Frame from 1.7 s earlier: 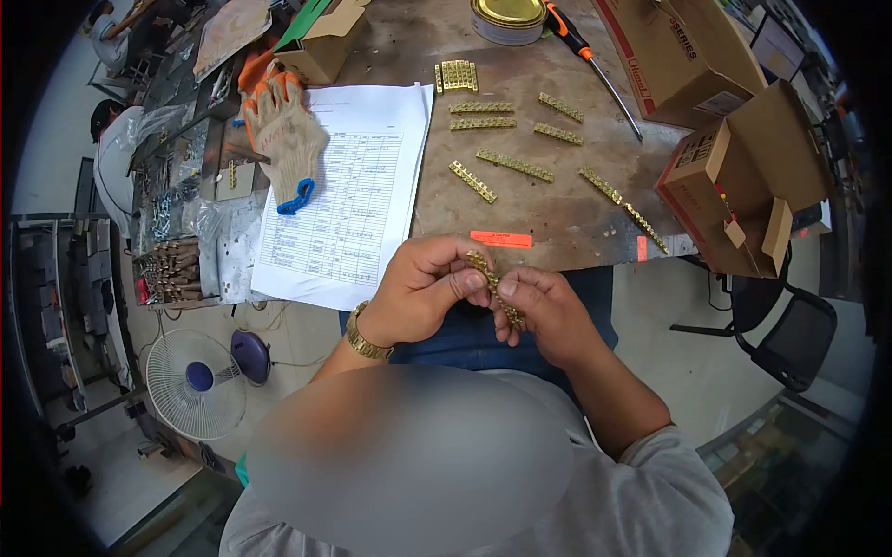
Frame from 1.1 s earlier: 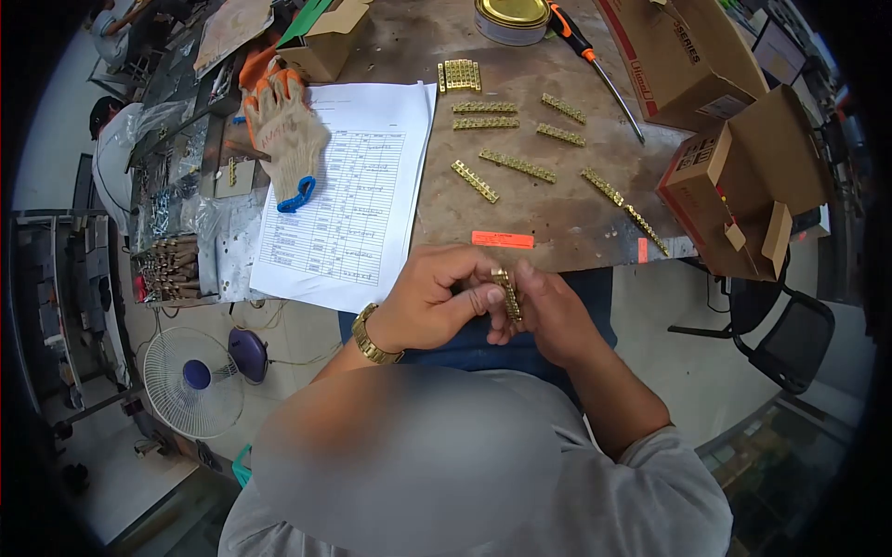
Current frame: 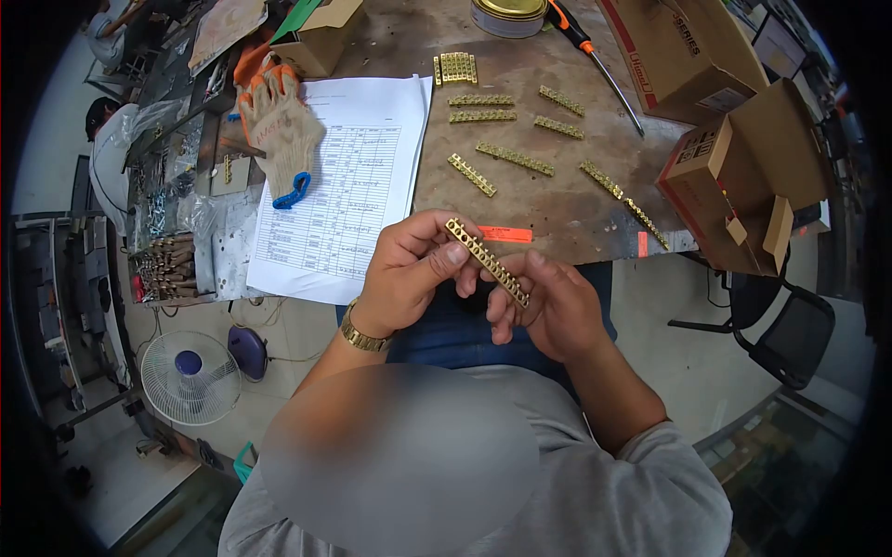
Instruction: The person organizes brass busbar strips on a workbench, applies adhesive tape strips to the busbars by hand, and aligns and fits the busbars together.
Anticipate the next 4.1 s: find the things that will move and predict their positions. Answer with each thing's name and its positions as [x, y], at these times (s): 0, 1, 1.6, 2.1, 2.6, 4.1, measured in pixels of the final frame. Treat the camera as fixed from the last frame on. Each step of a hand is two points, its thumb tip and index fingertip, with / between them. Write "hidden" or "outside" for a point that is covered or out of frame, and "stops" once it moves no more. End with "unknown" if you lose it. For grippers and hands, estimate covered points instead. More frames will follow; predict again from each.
long brass busbar strip with screws: [488, 262] [502, 228] stops
left hand: [460, 245]/[477, 235] [453, 235]/[472, 213] stops
right hand: [536, 250]/[483, 270] [563, 241]/[551, 221] [566, 234]/[552, 217] [565, 236]/[554, 215] [563, 244]/[560, 216] [562, 244]/[559, 217]

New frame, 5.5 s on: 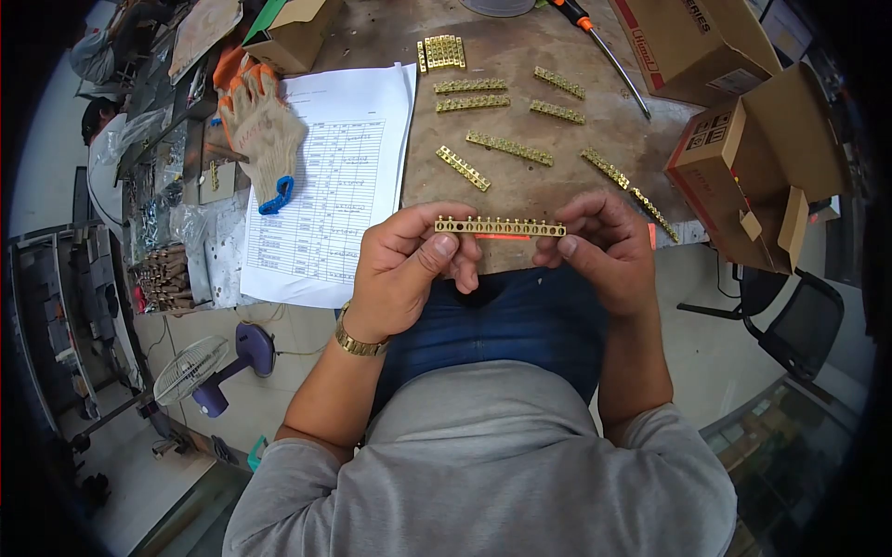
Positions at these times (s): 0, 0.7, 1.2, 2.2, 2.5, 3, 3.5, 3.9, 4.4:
long brass busbar strip with screws: [500, 226] [500, 226] [499, 225] [499, 229] [498, 236] [492, 241] stops
right hand: [562, 242]/[559, 216] [562, 243]/[558, 212] [560, 242]/[557, 211] [557, 246]/[557, 222] [553, 250]/[558, 231] [542, 254]/[548, 239] [658, 248]/[669, 238] [657, 262]/[676, 235] [651, 249]/[670, 223]

